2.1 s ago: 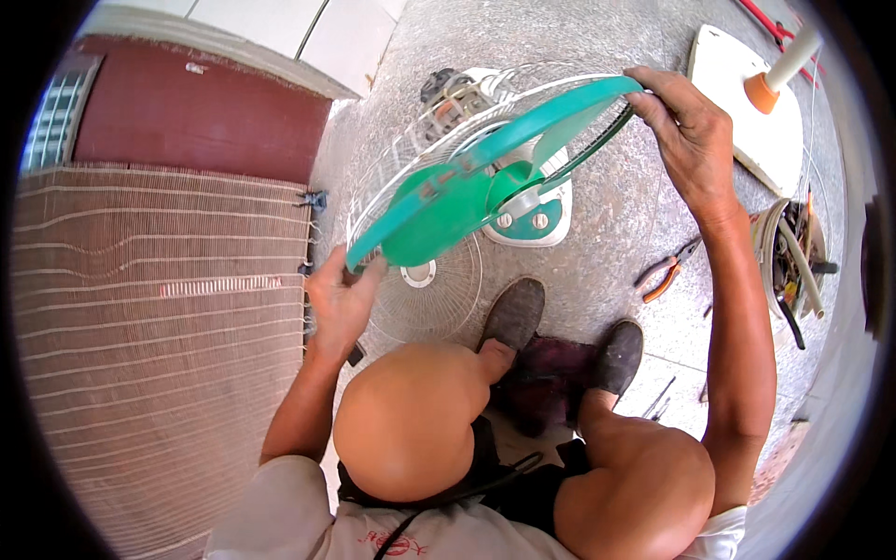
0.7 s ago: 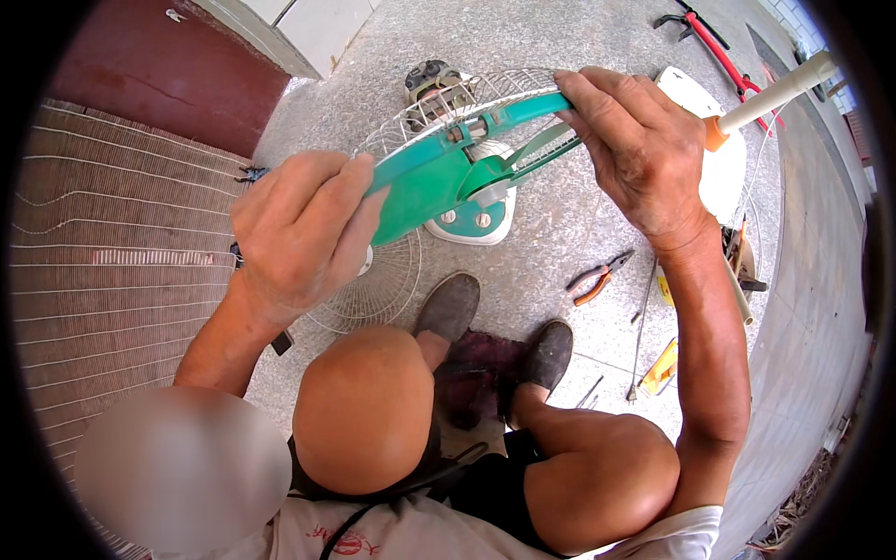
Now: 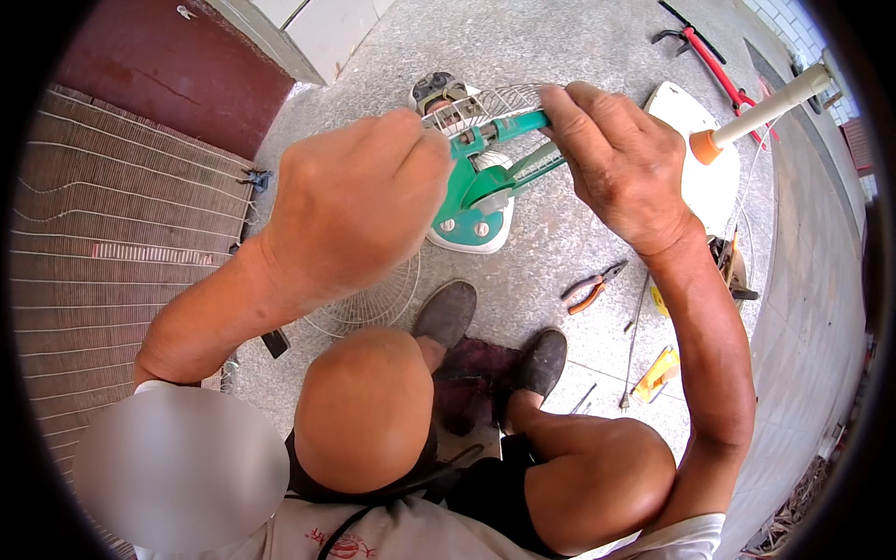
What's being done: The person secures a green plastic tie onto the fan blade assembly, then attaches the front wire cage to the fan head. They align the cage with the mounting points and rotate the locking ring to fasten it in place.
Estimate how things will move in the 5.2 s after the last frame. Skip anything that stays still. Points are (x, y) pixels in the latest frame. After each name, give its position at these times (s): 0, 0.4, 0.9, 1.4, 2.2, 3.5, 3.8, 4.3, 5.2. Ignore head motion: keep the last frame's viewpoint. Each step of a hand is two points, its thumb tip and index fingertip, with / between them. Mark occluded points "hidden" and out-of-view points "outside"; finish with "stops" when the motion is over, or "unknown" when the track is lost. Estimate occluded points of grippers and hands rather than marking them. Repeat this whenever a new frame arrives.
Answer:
green plastic locking ring: (476, 151) (489, 155) (487, 161) (488, 169) (450, 181) (469, 177) (460, 169) (495, 175) (470, 191)
left hand: (425, 172)/(435, 148) (421, 174)/(434, 154) (422, 163)/(444, 139) (434, 152)/(449, 133) (395, 166)/(383, 141) (398, 167)/(389, 143) (403, 173)/(395, 136) (458, 132)/(465, 117) (452, 107)/(459, 95)
right hand: (563, 135)/(551, 94) (559, 141)/(546, 101) (545, 147)/(536, 108) (546, 136)/(539, 110) (522, 140)/(515, 120) (570, 128)/(543, 97) (553, 133)/(556, 119) (541, 136)/(548, 128) (541, 139)/(545, 116)

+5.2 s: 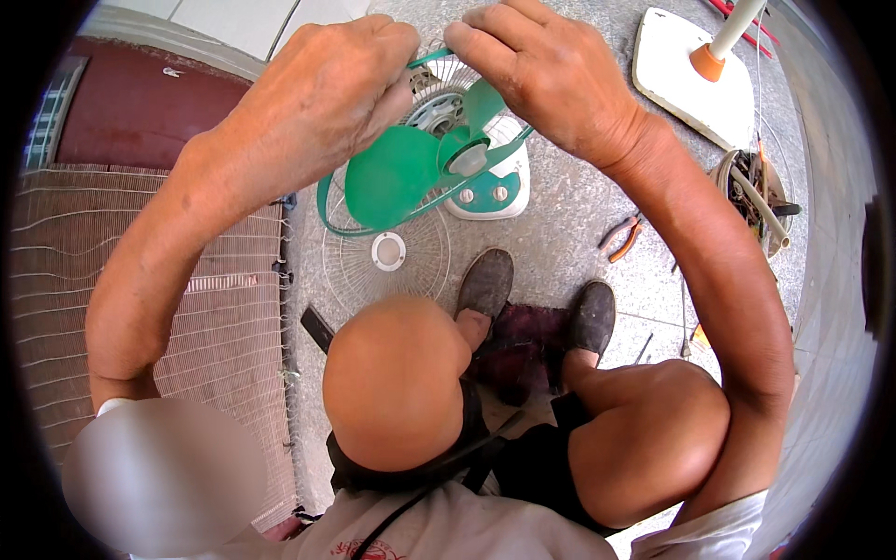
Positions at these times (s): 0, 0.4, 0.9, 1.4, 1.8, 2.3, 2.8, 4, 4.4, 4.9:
green plastic locking ring: (431, 141) (439, 136) (443, 133) (452, 131) (441, 127) (428, 132) (429, 131) (441, 106) (428, 105) (427, 107)
left hand: (392, 73)/(391, 61) (411, 86)/(397, 69) (404, 98)/(402, 75) (419, 77)/(422, 62) (398, 59)/(397, 48) (405, 85)/(389, 64) (377, 97)/(365, 84) (414, 128)/(395, 104) (398, 123)/(380, 106) (397, 115)/(378, 106)
right hand: (488, 75)/(480, 52) (512, 59)/(500, 39) (536, 59)/(524, 37) (537, 57)/(526, 38) (528, 44)/(517, 31) (518, 46)/(500, 29) (544, 73)/(535, 52) (497, 92)/(459, 59) (488, 82)/(454, 56) (491, 68)/(473, 61)

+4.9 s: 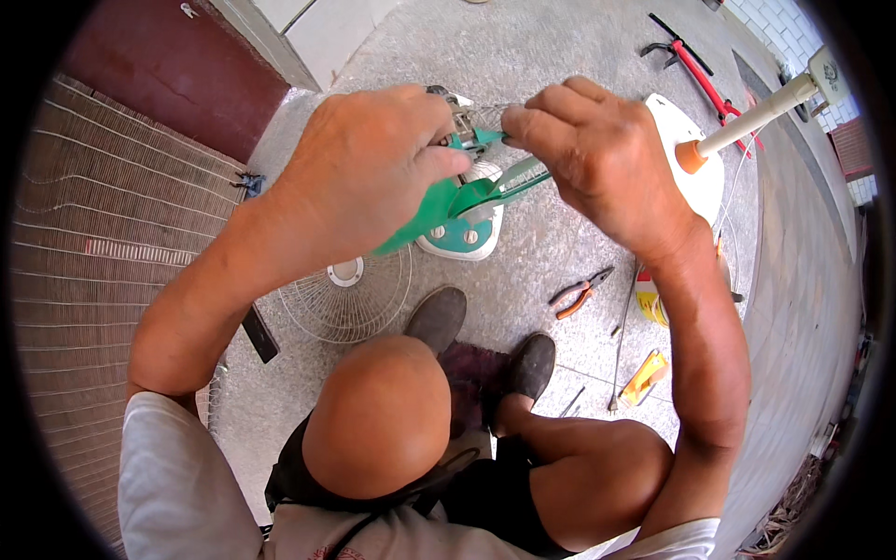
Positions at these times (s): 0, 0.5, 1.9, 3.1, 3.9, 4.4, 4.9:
green plastic locking ring: (476, 161) (463, 170) (455, 169) (457, 174) (448, 176) (433, 176) (433, 171)
left hand: (446, 158)/(429, 142) (433, 150)/(418, 138) (413, 159)/(411, 124) (379, 181)/(390, 160) (322, 226)/(311, 237) (327, 238)/(320, 233) (343, 232)/(348, 244)
right hand: (544, 145)/(532, 133) (516, 130)/(517, 113) (525, 139)/(525, 118) (550, 148)/(545, 121) (586, 146)/(593, 145) (586, 148)/(596, 156) (574, 156)/(582, 157)

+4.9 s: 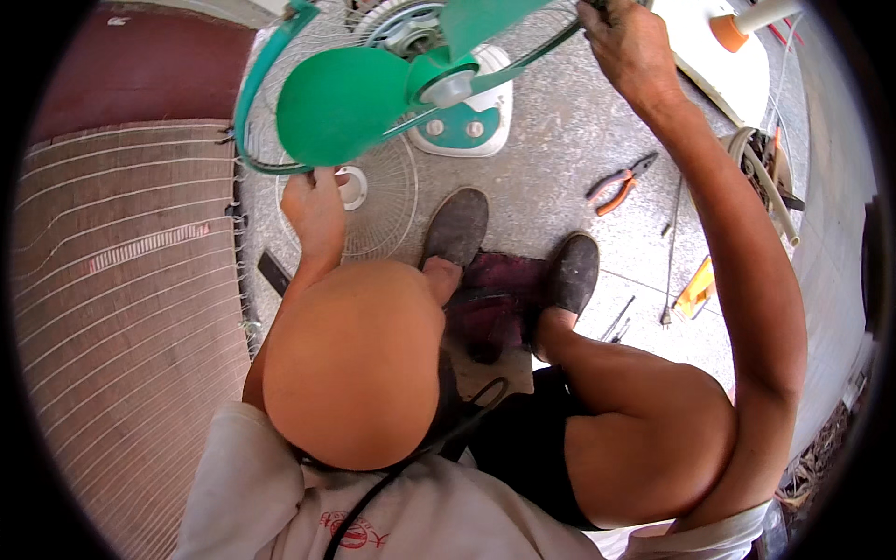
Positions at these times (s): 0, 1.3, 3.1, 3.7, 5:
white wire front fan cage: (350, 189) (350, 189) (350, 189) (350, 189) (405, 279)
left hand: (322, 151)/(335, 163) (266, 160)/(258, 152) (290, 163)/(279, 148) (368, 266)/(357, 254) (318, 324)/(313, 314)
right hand: (588, 10)/(599, 13) (593, 21)/(604, 27) (588, 41)/(599, 46) (590, 92)/(590, 92) (571, 262)/(579, 229)

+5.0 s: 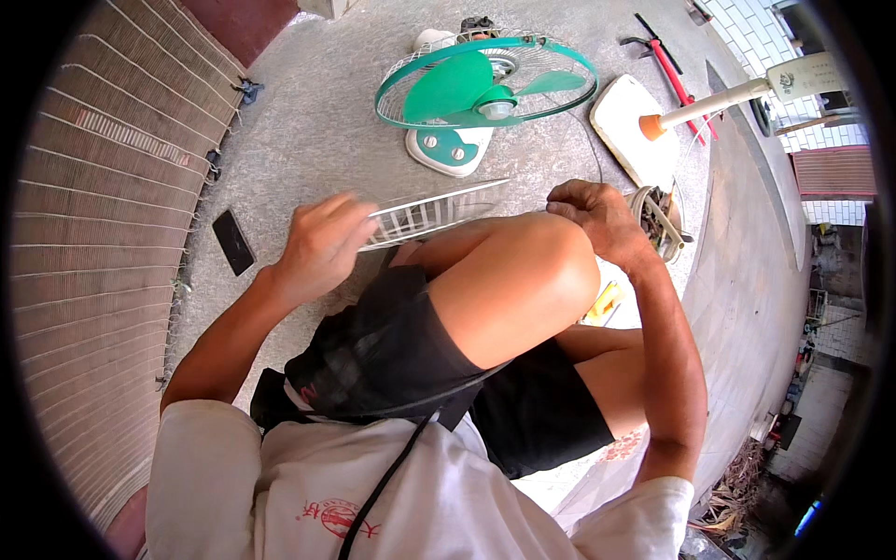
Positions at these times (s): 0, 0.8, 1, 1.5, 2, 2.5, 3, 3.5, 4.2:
white wire front fan cage: (434, 217) (515, 174) (507, 176) (503, 168) (502, 167) (501, 167) (502, 169) (510, 167) (505, 129)
left hand: (370, 225)/(370, 214) (497, 207)/(499, 190) (488, 198)/(491, 180) (482, 187)/(484, 169) (471, 178)/(475, 160) (474, 190)/(479, 164) (476, 183)/(478, 160) (411, 131)/(405, 106) (400, 150)/(386, 120)
right hand: (557, 209)/(556, 199) (608, 187)/(619, 144) (601, 189)/(611, 150) (603, 182)/(614, 146) (603, 188)/(613, 151) (602, 185)/(619, 152) (603, 187)/(617, 153) (598, 167)/(613, 128) (596, 137)/(611, 102)

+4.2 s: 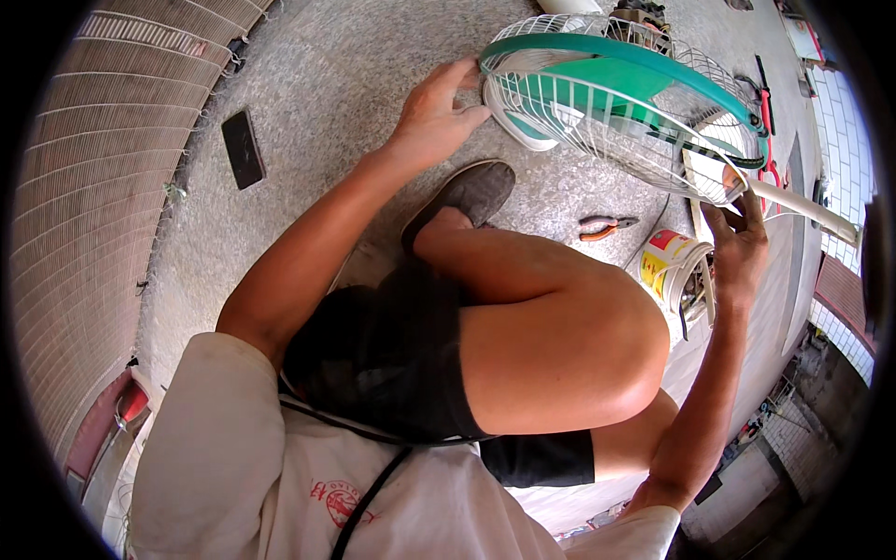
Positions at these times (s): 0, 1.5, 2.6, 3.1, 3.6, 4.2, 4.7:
white wire front fan cage: (613, 133) (613, 177) (669, 135) (624, 136) (615, 132) (623, 131) (619, 114)
left hand: (484, 107)/(478, 62) (476, 87)/(506, 101) (486, 86)/(483, 73) (496, 80)/(496, 65) (489, 87)/(491, 77) (486, 78)/(486, 73) (467, 75)/(468, 57)
right hand: (707, 204)/(736, 175) (702, 248)/(737, 224) (723, 194)/(754, 174) (721, 199)/(750, 182) (717, 197)/(741, 173) (725, 196)/(752, 176) (721, 187)/(745, 168)

